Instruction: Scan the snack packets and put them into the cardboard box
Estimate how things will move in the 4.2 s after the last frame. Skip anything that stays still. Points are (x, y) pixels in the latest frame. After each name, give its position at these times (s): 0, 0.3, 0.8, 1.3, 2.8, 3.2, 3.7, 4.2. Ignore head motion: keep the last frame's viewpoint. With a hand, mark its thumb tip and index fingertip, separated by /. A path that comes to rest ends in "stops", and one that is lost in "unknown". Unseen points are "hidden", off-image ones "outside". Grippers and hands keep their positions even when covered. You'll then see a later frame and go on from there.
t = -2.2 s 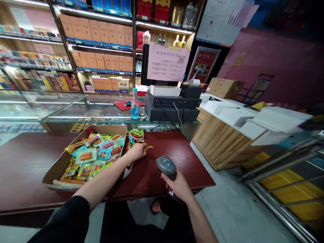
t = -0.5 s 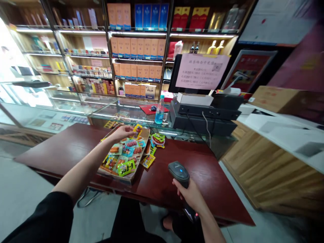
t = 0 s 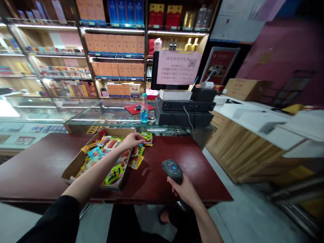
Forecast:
gray barcode scanner: (173, 171) (180, 173) (180, 175) (173, 175) (172, 174) (172, 174) (174, 174) (167, 169)
green snack packet: hidden hidden (149, 143) (156, 162) (155, 162) (156, 159) (156, 159) (113, 139)
left hand: (145, 141)/(143, 141) (153, 142)/(151, 134) (153, 151)/(150, 140) (156, 164)/(157, 160) (156, 163)/(153, 155) (158, 159)/(157, 151) (159, 160)/(160, 153) (118, 134)/(118, 127)
right hand: (168, 177)/(170, 178) (176, 179)/(177, 180) (175, 180)/(177, 181) (169, 180)/(171, 181) (168, 180)/(169, 181) (167, 180)/(169, 180) (168, 179)/(170, 180) (162, 176)/(164, 178)

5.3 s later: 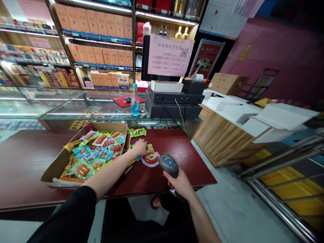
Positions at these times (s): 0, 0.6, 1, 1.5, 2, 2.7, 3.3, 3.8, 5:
gray barcode scanner: (169, 165) (170, 164) (170, 163) (169, 163) (165, 161) (175, 161) (172, 164) (166, 164) (169, 164)
yellow snack packet: (150, 150) (152, 149) (153, 149) (138, 135) hidden hidden hidden hidden hidden
green snack packet: (138, 132) (138, 132) (138, 132) (138, 132) (138, 132) (143, 134) (148, 142) (149, 146) hidden
left hand: (152, 152)/(147, 145) (154, 150)/(152, 145) (155, 152)/(152, 146) (141, 140)/(138, 135) (122, 131)/(121, 130) (139, 138)/(140, 135) (148, 143)/(146, 141) (148, 146)/(147, 143) (138, 134)/(135, 134)
right hand: (165, 171)/(167, 172) (165, 169)/(167, 171) (165, 169)/(166, 170) (163, 169)/(165, 170) (161, 167)/(162, 169) (170, 165)/(172, 167) (167, 170)/(169, 171) (161, 172)/(163, 172) (165, 170)/(166, 171)

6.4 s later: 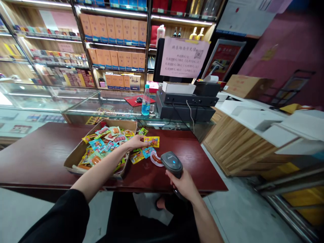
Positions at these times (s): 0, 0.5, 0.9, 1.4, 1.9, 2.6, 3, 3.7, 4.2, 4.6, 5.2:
gray barcode scanner: (172, 164) (168, 164) (166, 166) (164, 166) (170, 163) (166, 160) (168, 160) (163, 158) (181, 165) (174, 163) (172, 163)
yellow snack packet with clear front: (151, 142) (154, 147) (154, 148) (155, 148) (154, 147) (152, 144) (152, 146) (112, 133) (104, 138) stops
blue snack packet: (148, 152) (148, 152) (148, 152) (148, 152) (148, 152) (148, 152) (148, 152) (148, 152) (150, 151) (151, 148) (153, 144)
left hand: (152, 145)/(151, 144) (154, 150)/(154, 149) (154, 151)/(152, 150) (154, 151)/(154, 150) (153, 148)/(152, 148) (152, 148)/(152, 145) (151, 148)/(150, 146) (117, 131)/(116, 129) (146, 157)/(148, 150) (148, 153)/(148, 146) (155, 146)/(153, 142)
right hand: (167, 170)/(169, 170) (163, 171)/(165, 170) (162, 172)/(163, 171) (159, 171)/(161, 169) (164, 168)/(166, 169) (161, 166)/(163, 166) (163, 166)/(165, 167) (158, 165)/(160, 165) (175, 169)/(176, 171) (169, 168)/(170, 169) (167, 168)/(169, 170)

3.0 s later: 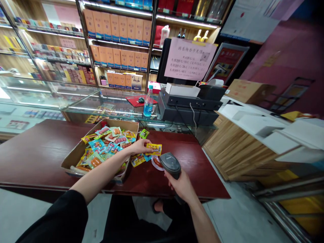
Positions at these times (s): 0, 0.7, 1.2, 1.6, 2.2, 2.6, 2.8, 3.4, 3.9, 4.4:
gray barcode scanner: (171, 165) (165, 163) (184, 171) (176, 168) (175, 168) (175, 168) (173, 167) (169, 166) (173, 168) (176, 171)
yellow snack packet with clear front: (154, 149) (113, 133) (104, 138) stops
blue snack packet: (148, 157) (148, 157) (151, 154) (152, 151) (154, 147) (154, 148) (150, 135) hidden hidden hidden
yellow snack packet with clear front: (138, 160) (138, 160) (138, 160) (138, 160) (138, 160) (138, 160) (138, 160) (138, 160) (142, 159) (152, 150)
left hand: (153, 152)/(152, 149) (119, 133)/(117, 130) (148, 160)/(149, 153) (149, 156)/(149, 149) (157, 149)/(154, 145) (158, 150)/(154, 145) (152, 137)/(147, 132) (137, 141)/(135, 139) (140, 165)/(140, 161) (157, 150)/(154, 152)
right hand: (165, 171)/(167, 172) (161, 170)/(162, 169) (178, 175)/(179, 177) (171, 173)/(173, 174) (170, 174)/(171, 175) (170, 174)/(171, 175) (168, 172)/(169, 173) (164, 172)/(165, 172) (167, 175)/(169, 175) (172, 177)/(173, 177)

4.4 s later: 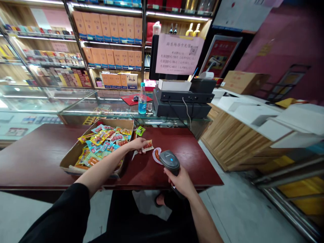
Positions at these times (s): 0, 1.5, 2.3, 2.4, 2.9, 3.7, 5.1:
gray barcode scanner: (170, 163) (158, 173) (167, 161) (167, 161) (164, 161) (162, 158) (170, 162)
yellow snack packet with clear front: (147, 145) (147, 150) (149, 153) (146, 157) (145, 152) (149, 149) hidden
left hand: (152, 144)/(150, 147) (150, 151)/(147, 148) (150, 151)/(149, 149) (149, 153)/(149, 148) (148, 151)/(148, 144) (149, 149)/(149, 144) (147, 146)/(146, 143)
right hand: (165, 168)/(167, 168) (156, 181)/(157, 173) (162, 167)/(164, 167) (162, 167)/(164, 167) (160, 167)/(162, 168) (157, 164)/(159, 164) (165, 168)/(167, 168)

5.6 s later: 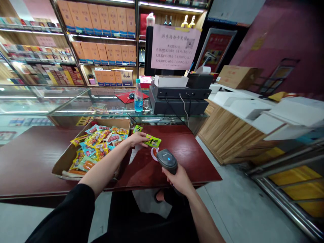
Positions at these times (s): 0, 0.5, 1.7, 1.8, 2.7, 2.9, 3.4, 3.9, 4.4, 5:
gray barcode scanner: (168, 161) (167, 161) (168, 160) (172, 160) (167, 161) (166, 160) (167, 159) (167, 160) (168, 160) (176, 157)
green snack packet: (152, 141) (152, 142) (97, 138) (97, 138) (97, 138) (97, 138) (97, 138) (97, 138) (97, 138) hidden
green snack packet: (138, 129) (138, 129) hidden hidden (148, 138) (152, 137) (152, 138) (151, 138) (151, 139) (133, 127)
left hand: (153, 141)/(150, 139) (152, 142)/(151, 140) (145, 132)/(145, 130) unknown
right hand: (163, 168)/(164, 166) (163, 167)/(164, 166) (164, 165)/(166, 165) (168, 166)/(169, 166) (163, 168)/(164, 166) (162, 166)/(163, 166) (163, 165)/(164, 164) (163, 166)/(164, 165) (163, 165)/(165, 165) (168, 161)/(170, 163)

